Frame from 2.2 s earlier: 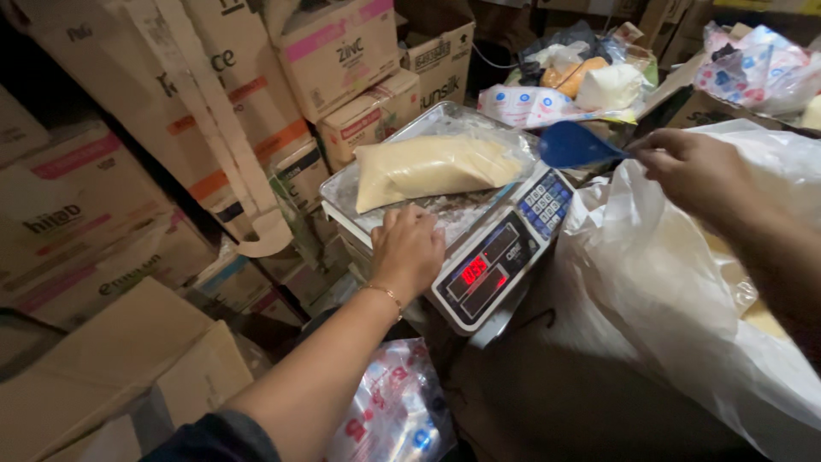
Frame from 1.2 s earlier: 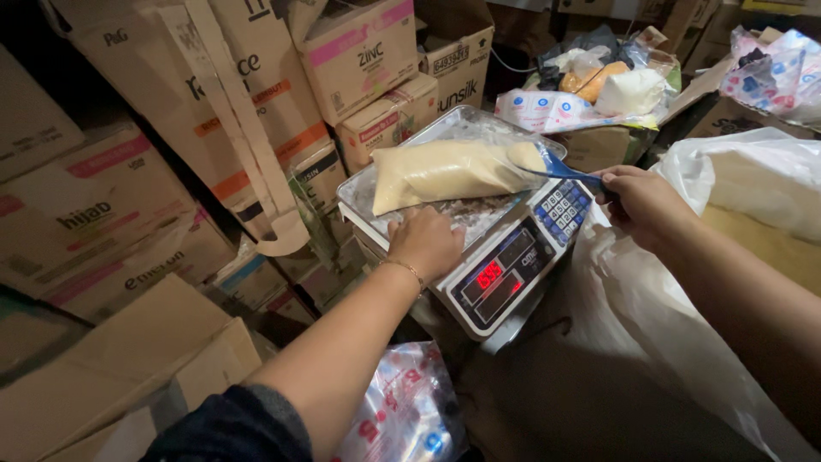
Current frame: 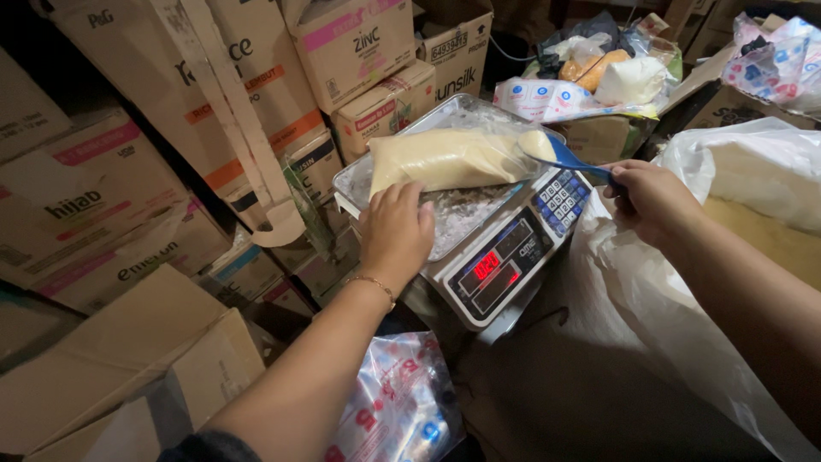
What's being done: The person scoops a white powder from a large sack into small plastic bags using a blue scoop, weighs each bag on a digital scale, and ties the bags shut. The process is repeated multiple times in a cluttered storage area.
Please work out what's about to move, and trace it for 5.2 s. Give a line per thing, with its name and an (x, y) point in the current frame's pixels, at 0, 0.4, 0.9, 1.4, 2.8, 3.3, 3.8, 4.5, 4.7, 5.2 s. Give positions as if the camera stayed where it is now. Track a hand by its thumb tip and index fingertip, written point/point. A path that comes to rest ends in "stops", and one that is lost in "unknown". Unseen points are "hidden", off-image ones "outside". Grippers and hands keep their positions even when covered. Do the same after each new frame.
blue plastic scoop: (562, 155) (624, 139) (781, 217) (639, 134) (761, 132) (811, 191) (757, 253) stops
clear plastic bag of pale powder: (446, 159) (446, 159) (446, 159) (446, 159) (446, 159) (446, 159) (446, 159) (493, 166) (497, 164) (512, 167)
left hand: (429, 206)/(420, 184) (440, 199)/(432, 170) (448, 205)/(439, 165) (431, 209)/(420, 172) (428, 215)/(419, 177) (438, 216)/(426, 177) (442, 198)/(435, 161) (531, 99)/(519, 108) (542, 101)/(522, 114) (525, 131)/(523, 128)
right hand: (618, 170)/(602, 172) (692, 167)/(684, 168) outside (725, 147)/(716, 145) (785, 176)/(768, 180) outside/(816, 240) unknown

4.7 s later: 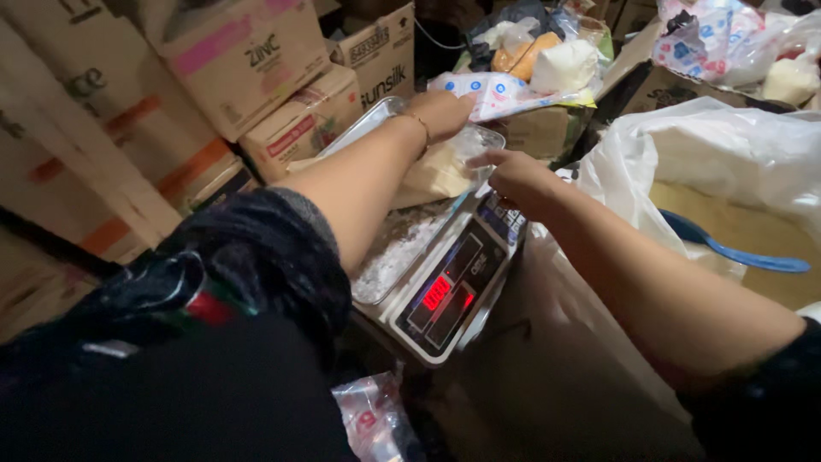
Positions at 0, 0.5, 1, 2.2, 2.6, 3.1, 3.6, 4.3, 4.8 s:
clear plastic bag of pale powder: (434, 175) (449, 176) (422, 172) (382, 143) (368, 147) (374, 165) (372, 168) (362, 195) (366, 198)
left hand: (473, 98)/(455, 112) (460, 131)/(458, 127) (423, 100)/(425, 107) outside/(305, 6) outside (261, 20)/outside (342, 64)/(358, 75) (370, 178)/(355, 110) (407, 128)/(400, 99)
right hand: (496, 187)/(471, 169) (484, 164)/(497, 185) (473, 159)/(482, 173) outside (383, 52)/(395, 24) (374, 20)/(387, 8) outside (304, 113)/(309, 121) (297, 74)/(321, 74)

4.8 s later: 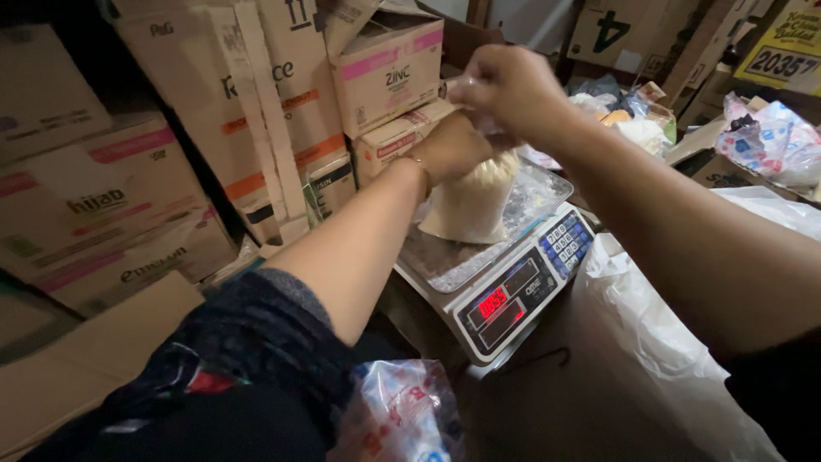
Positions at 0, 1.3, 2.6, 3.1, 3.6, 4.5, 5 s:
clear plastic bag of pale powder: (472, 195) (640, 258) (712, 306) (699, 332) (685, 332) (746, 285) (717, 308)
left hand: (522, 149)/(515, 129) (686, 109)/(672, 141) outside (703, 225)/(727, 227) (682, 259)/(698, 254) outside (777, 261)/(783, 240)
right hand: (462, 92)/(475, 97) (664, 182)/(620, 146) (733, 246)/(729, 228) (683, 254)/(689, 249) (647, 283)/(644, 264) (808, 174)/(789, 156) (755, 171)/(734, 192)

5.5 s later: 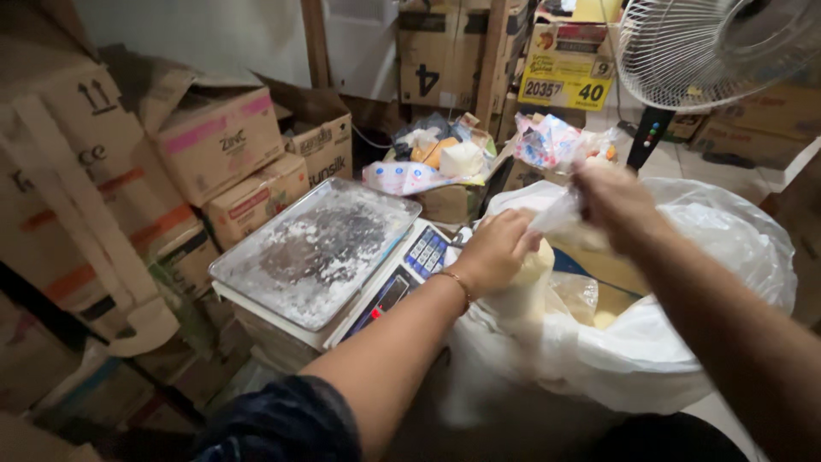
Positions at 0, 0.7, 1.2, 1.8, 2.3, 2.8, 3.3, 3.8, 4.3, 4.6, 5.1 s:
clear plastic bag of pale powder: (520, 287) (500, 282) (515, 268) (627, 173) (504, 238) (511, 278) (520, 282) (513, 280) stops
left hand: (536, 237)/(533, 242) (533, 211)/(522, 219) (553, 199)/(541, 191) (521, 129)/(532, 125) (501, 166)/(504, 163) (509, 211)/(503, 212) (518, 210)/(516, 209) (525, 212)/(509, 190) (519, 210)/(510, 195) (516, 208)/(510, 198) (516, 209)/(502, 195)
right hand: (562, 185)/(569, 187) (545, 212)/(544, 207) (575, 200)/(567, 213) (545, 147)/(528, 154) (518, 178)/(513, 166) (522, 208)/(523, 207) (517, 213)/(535, 202) (527, 213)/(536, 208) (526, 217)/(532, 217) (528, 211)/(535, 209) (521, 212)/(528, 219)

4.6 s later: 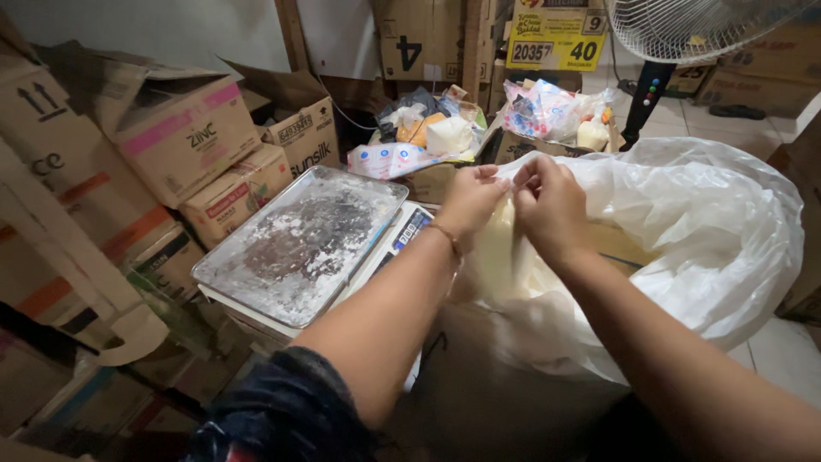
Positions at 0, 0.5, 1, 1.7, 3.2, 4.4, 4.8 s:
clear plastic bag of pale powder: (500, 249) (503, 252) (495, 251) (501, 249) (483, 242) (486, 253) (491, 279)
left hand: (507, 181)/(500, 171) (506, 182)/(491, 168) (511, 182)/(498, 172) (519, 200)/(514, 190) (486, 197)/(488, 189) (518, 236)/(487, 187) (520, 287)/(506, 238)
right hand: (517, 184)/(524, 181) (510, 186)/(519, 193) (511, 188)/(520, 196) (537, 178)/(533, 183) (499, 184)/(494, 197) (521, 178)/(525, 196) (509, 148)/(516, 155)

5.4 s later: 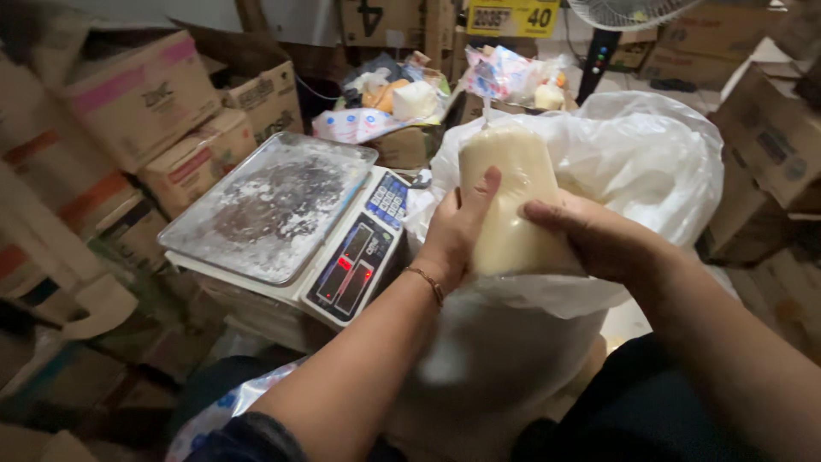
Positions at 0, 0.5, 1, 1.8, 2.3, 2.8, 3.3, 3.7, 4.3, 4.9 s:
clear plastic bag of pale powder: (513, 203) (644, 177) outside (662, 314) (655, 324) (647, 334) hidden hidden hidden hidden
printed pack of plastic bags: (228, 411) (228, 411) (228, 411) (228, 411) (228, 411) (228, 411) (228, 411) (228, 411) (228, 411) (274, 446)
left hand: (491, 173)/(500, 192) (555, 211)/(560, 209) (590, 318)/(630, 278) (621, 311)/(626, 240) (630, 307)/(634, 241) (619, 306)/(623, 242) (579, 316)/(585, 277) (507, 331)/(513, 313) (323, 327)/(326, 317) (263, 344)/(263, 346)
right hand: (536, 201)/(508, 202) (672, 195)/(613, 189) outside (646, 333)/(661, 343) (608, 332)/(600, 318) (725, 267)/(735, 260) (564, 198)/(557, 184) (483, 234)/(482, 236) (344, 337)/(335, 337) (273, 408)/(270, 410)

